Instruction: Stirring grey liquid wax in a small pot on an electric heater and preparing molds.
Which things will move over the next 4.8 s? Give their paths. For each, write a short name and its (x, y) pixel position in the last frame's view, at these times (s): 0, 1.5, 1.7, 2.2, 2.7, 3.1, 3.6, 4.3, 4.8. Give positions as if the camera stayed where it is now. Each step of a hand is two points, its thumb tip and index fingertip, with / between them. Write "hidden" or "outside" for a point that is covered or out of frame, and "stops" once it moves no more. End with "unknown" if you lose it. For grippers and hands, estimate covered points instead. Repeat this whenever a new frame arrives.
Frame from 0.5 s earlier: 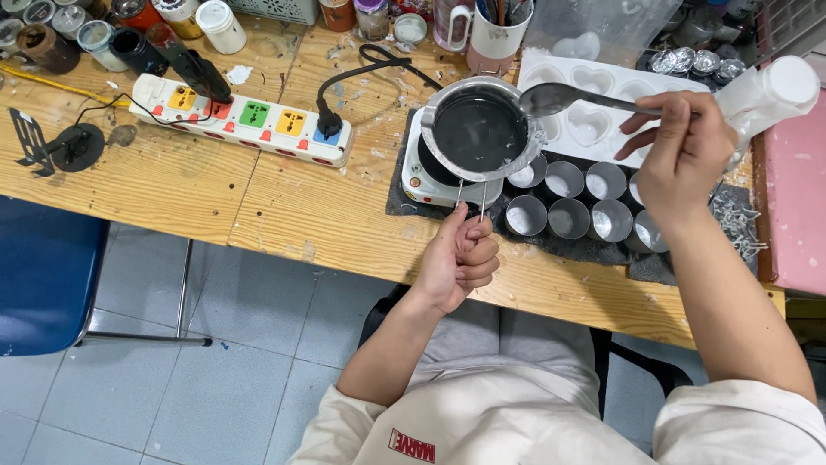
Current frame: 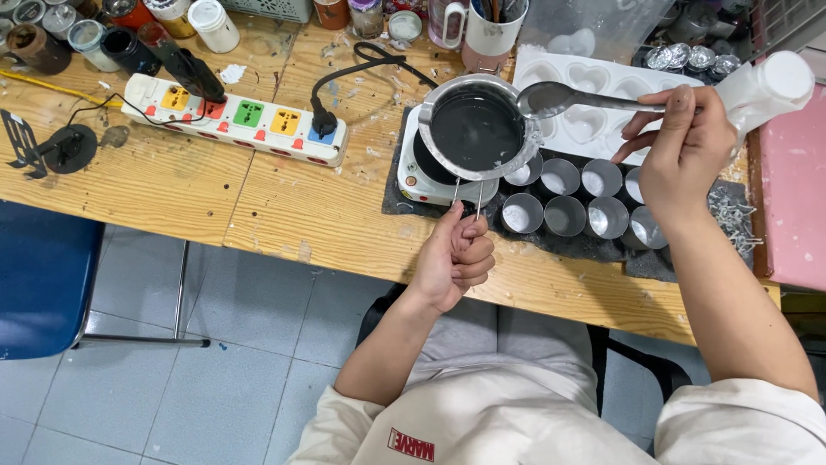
metal spoon: (596, 101) (596, 112) (598, 154) (575, 172) (564, 186) (571, 170) (560, 182) (574, 159) (575, 147)
right hand: (678, 95)/(651, 114) (673, 106)/(652, 122) (643, 158)/(648, 160) (588, 189)/(588, 182) (587, 196)/(579, 183) (593, 179)/(589, 167) (593, 192)/(579, 173) (610, 166)/(598, 152) (612, 153)/(598, 138)

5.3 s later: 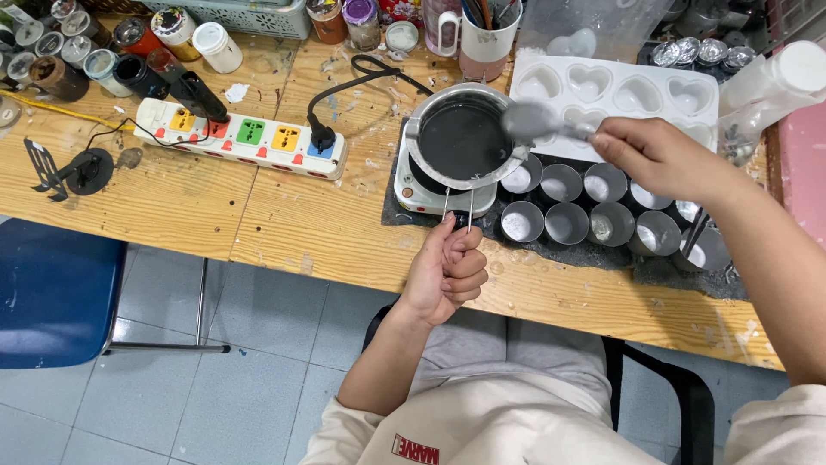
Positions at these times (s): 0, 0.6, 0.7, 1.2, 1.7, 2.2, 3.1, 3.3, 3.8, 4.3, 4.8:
metal spoon: (580, 132) (568, 171) (568, 169) (574, 171) (576, 155) (575, 135) (581, 136) (558, 133) (574, 130) (525, 155) (563, 128)
left hand: (449, 213)/(451, 252) (450, 217)/(457, 256) (449, 216)/(457, 254) (440, 212)/(442, 251) (439, 212)/(437, 253) (440, 209)/(439, 249) (457, 204)/(465, 245) (457, 203)/(467, 245) (456, 203)/(466, 244) (457, 203)/(467, 244) (452, 203)/(458, 245)
right hand: (598, 146)/(602, 154) (596, 195)/(595, 179) (593, 195)/(595, 189) (593, 180)/(590, 175) (606, 157)/(611, 150) (585, 148)/(596, 144) (589, 153)/(594, 149) (573, 154)/(578, 154) (584, 157)/(593, 152) (538, 168)/(550, 168) (605, 148)/(586, 129)

